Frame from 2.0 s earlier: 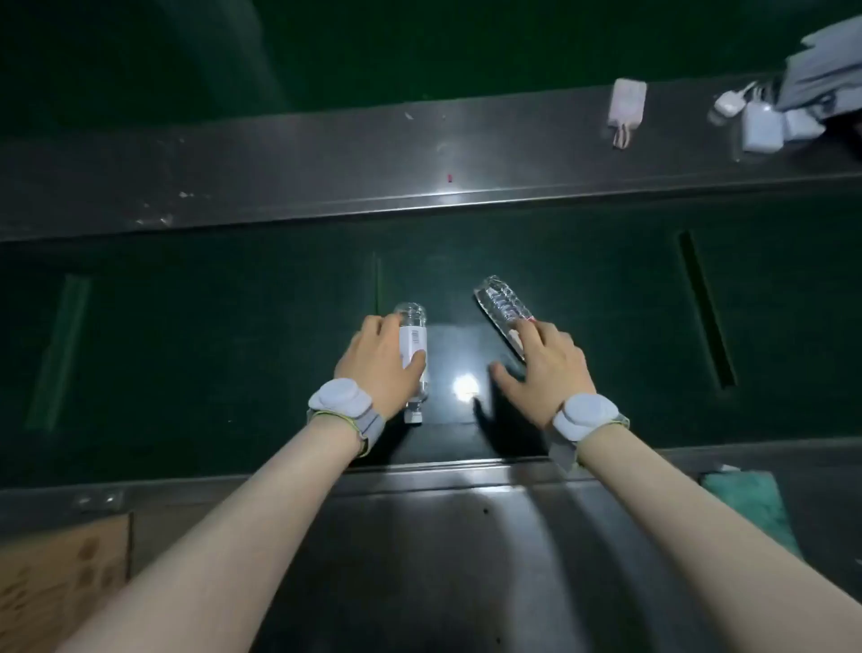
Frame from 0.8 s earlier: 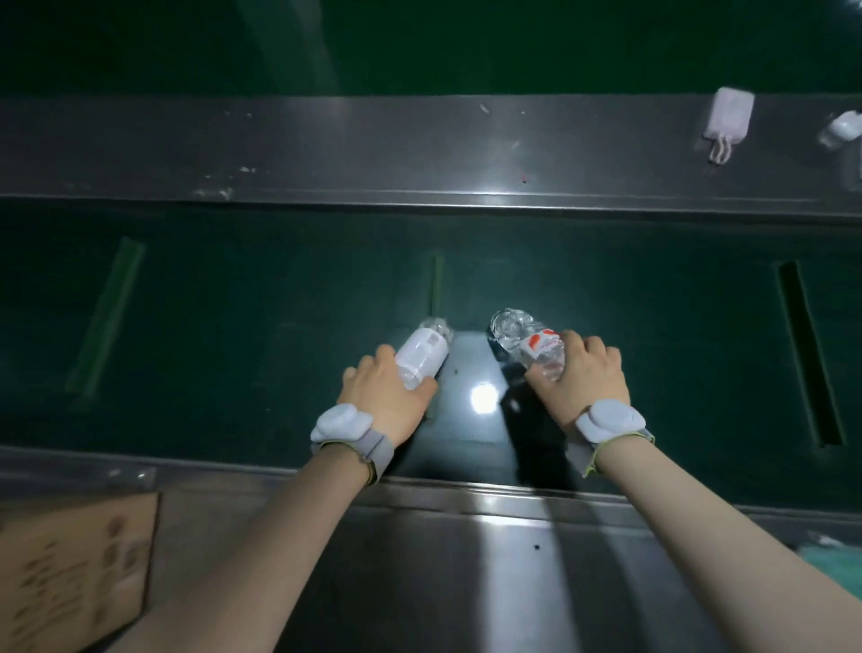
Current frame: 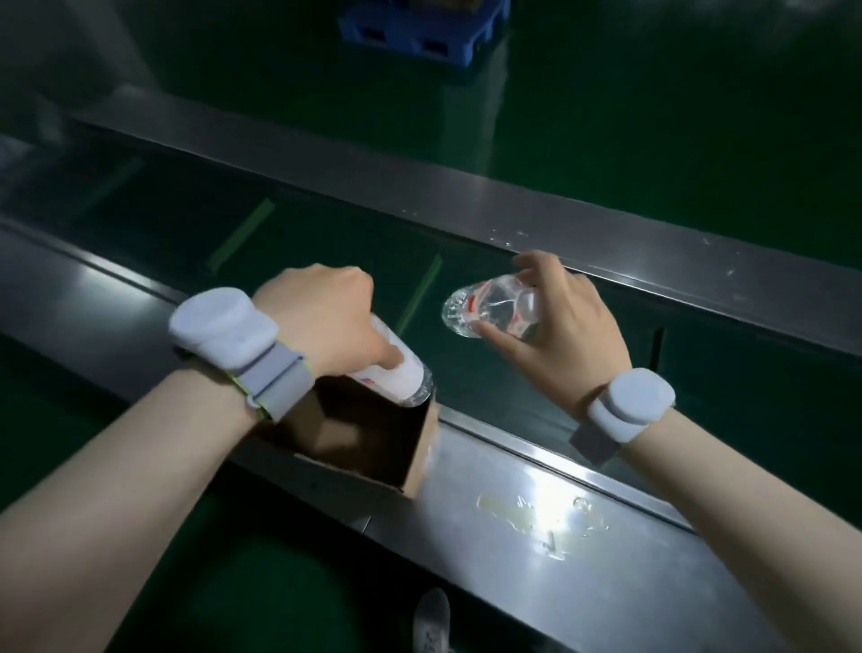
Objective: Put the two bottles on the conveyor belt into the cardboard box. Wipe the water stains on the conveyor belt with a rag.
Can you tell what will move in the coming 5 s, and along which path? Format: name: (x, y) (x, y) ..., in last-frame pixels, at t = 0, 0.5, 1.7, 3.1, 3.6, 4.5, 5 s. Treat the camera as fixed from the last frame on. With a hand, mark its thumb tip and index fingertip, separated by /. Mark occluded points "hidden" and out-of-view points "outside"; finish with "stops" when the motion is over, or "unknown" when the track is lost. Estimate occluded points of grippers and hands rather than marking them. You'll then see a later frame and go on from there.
clear plastic bottle with white label: (387, 366) (340, 417) (395, 414) hidden hidden hidden (357, 418)
clear plastic bottle with red-marked label: (497, 306) (372, 396) hidden hidden hidden hidden (377, 396)
green folded rag: hidden hidden hidden outside outside (610, 533) (484, 475)
left hand: (400, 356)/(359, 328) (323, 407)/(296, 396) (398, 384)/(391, 380) outside outside/(850, 639) (510, 492)/(515, 474) (455, 470)/(458, 455)
right hand: (477, 325)/(518, 273) (351, 404)/(360, 360) (413, 391)/(418, 380) outside outside (602, 527)/(621, 509) (469, 469)/(486, 449)

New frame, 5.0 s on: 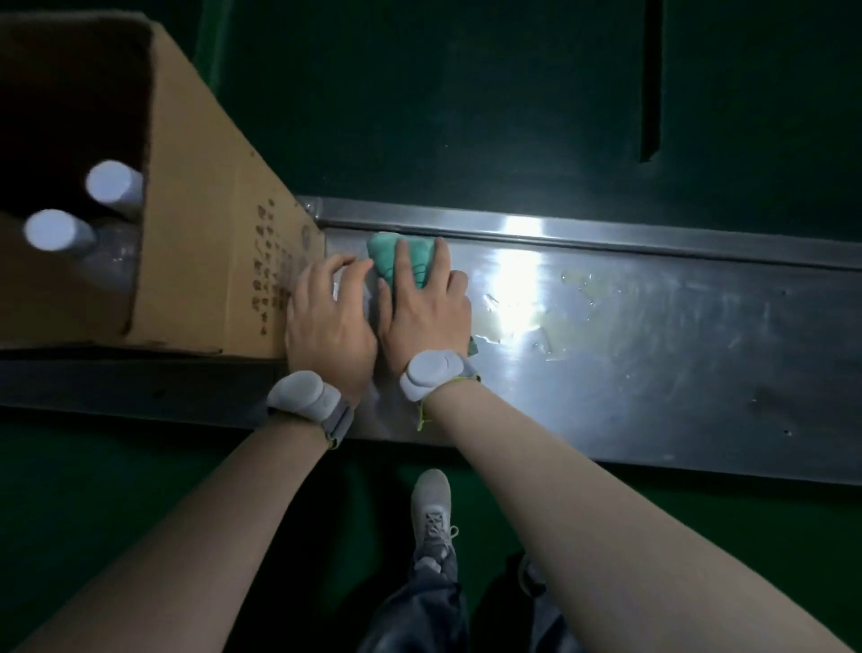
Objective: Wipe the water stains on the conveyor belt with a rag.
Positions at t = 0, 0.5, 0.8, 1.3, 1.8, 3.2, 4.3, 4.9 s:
green folded rag: (415, 283) (402, 287) (432, 287) (621, 314) (790, 337) (711, 364) (858, 364) (764, 333)
left hand: (362, 290)/(359, 263) (313, 299)/(321, 264) (364, 311)/(368, 283) (511, 334)/(521, 299) (571, 345)/(577, 310) (425, 344)/(412, 304) (610, 348)/(616, 305) (707, 343)/(704, 296)
right hand: (386, 281)/(406, 242) (358, 287)/(382, 238) (396, 287)/(419, 241) (593, 294)/(623, 256) (768, 313)/(810, 284) (691, 344)/(737, 319) (838, 340)/outside (745, 324)/(758, 280)

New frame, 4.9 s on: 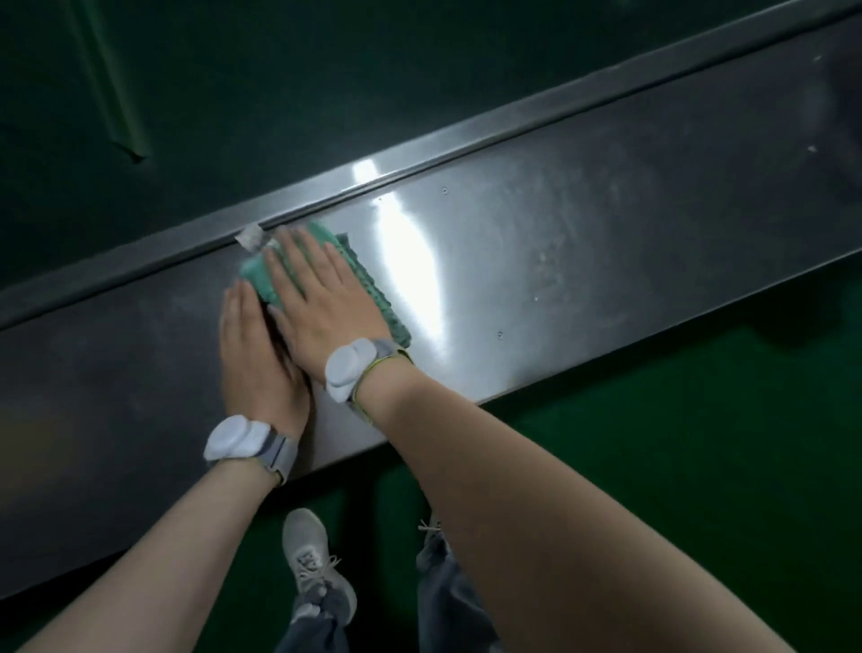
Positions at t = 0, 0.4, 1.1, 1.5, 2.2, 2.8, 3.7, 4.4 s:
green folded rag: (323, 292) (562, 196) (351, 358) (437, 328) (285, 352) (666, 185) (702, 153) (642, 232)
left hand: (272, 331)/(233, 286) (340, 319)/(332, 263) (248, 384)/(221, 342) (281, 353)/(255, 312) (213, 377)/(181, 339) (480, 262)/(456, 219) (565, 233)/(540, 194) (514, 239)/(477, 209)
right hand: (276, 299)/(280, 242) (536, 170)/(555, 128) (298, 367)/(311, 307) (409, 323)/(418, 270) (230, 368)/(239, 306) (636, 166)/(653, 117) (678, 135)/(683, 84) (602, 216)/(626, 163)

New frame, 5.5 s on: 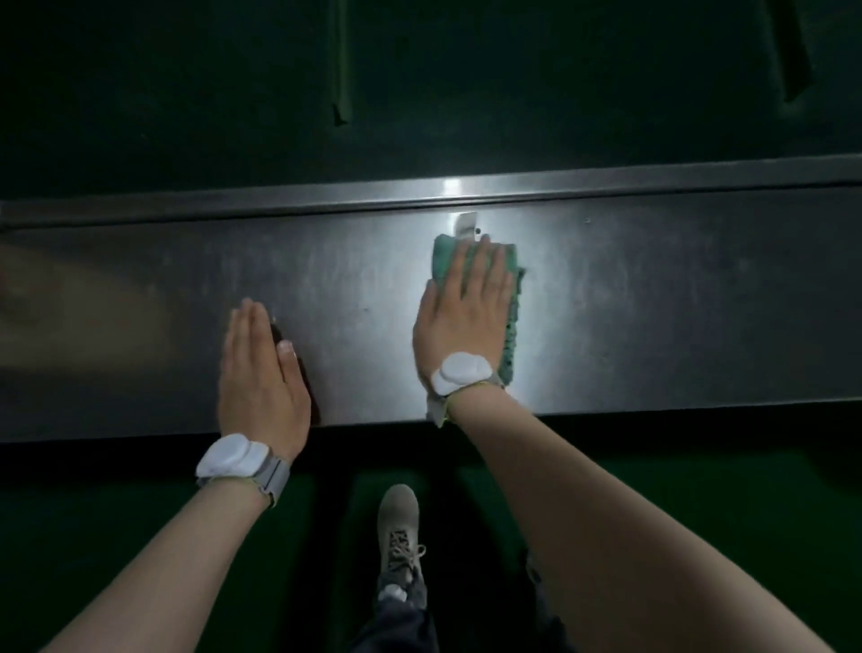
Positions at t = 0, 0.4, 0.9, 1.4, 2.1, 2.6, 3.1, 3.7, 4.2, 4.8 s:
green folded rag: (474, 304) (365, 329) (654, 297) (415, 292) (71, 342) (387, 350) (209, 336) (416, 307) (696, 301) (521, 323)
left hand: (279, 345)/(248, 308) (250, 351)/(225, 316) (343, 355)/(328, 318) (172, 361)/(158, 327) outside (115, 336)/(103, 303) (51, 347)/(41, 318) (272, 322)/(254, 288) (491, 309)/(464, 272) (397, 342)/(384, 316)
right hand: (434, 282)/(472, 241) (322, 332)/(331, 278) (627, 279)/(673, 251) (376, 269)/(420, 233) (12, 350)/(30, 297) (356, 335)/(395, 295) (161, 321)/(200, 274) (379, 307)/(396, 258) (671, 275)/(711, 237) (477, 307)/(513, 260)

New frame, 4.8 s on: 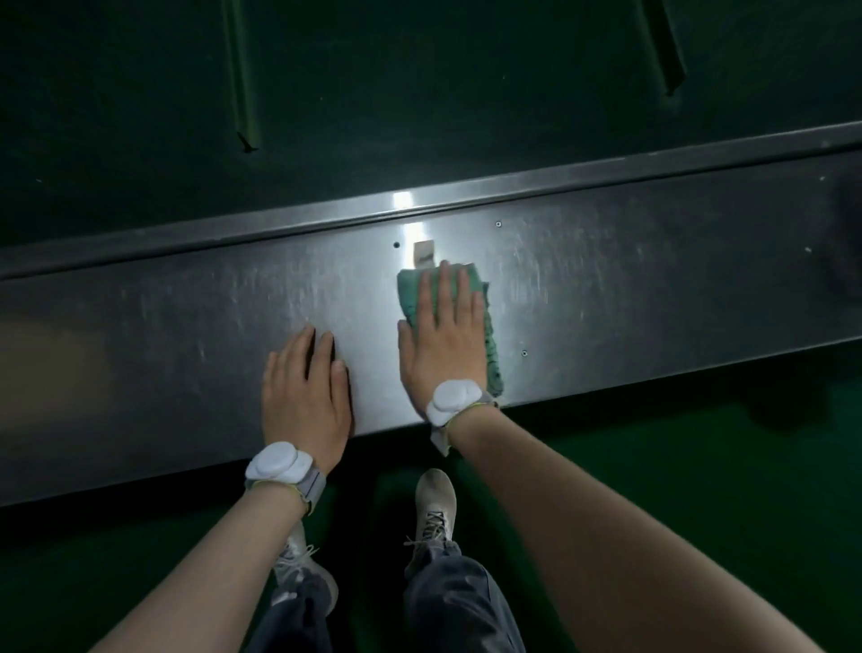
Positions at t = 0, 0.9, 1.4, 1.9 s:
green folded rag: (448, 329) (446, 366) (593, 301) (617, 281)
left hand: (331, 362)/(318, 337) (308, 307)/(301, 286) (414, 317)/(393, 292) (434, 304)/(391, 260)
right hand: (405, 319)/(434, 270) (461, 320)/(431, 334) (572, 282)/(583, 252) (574, 273)/(601, 233)

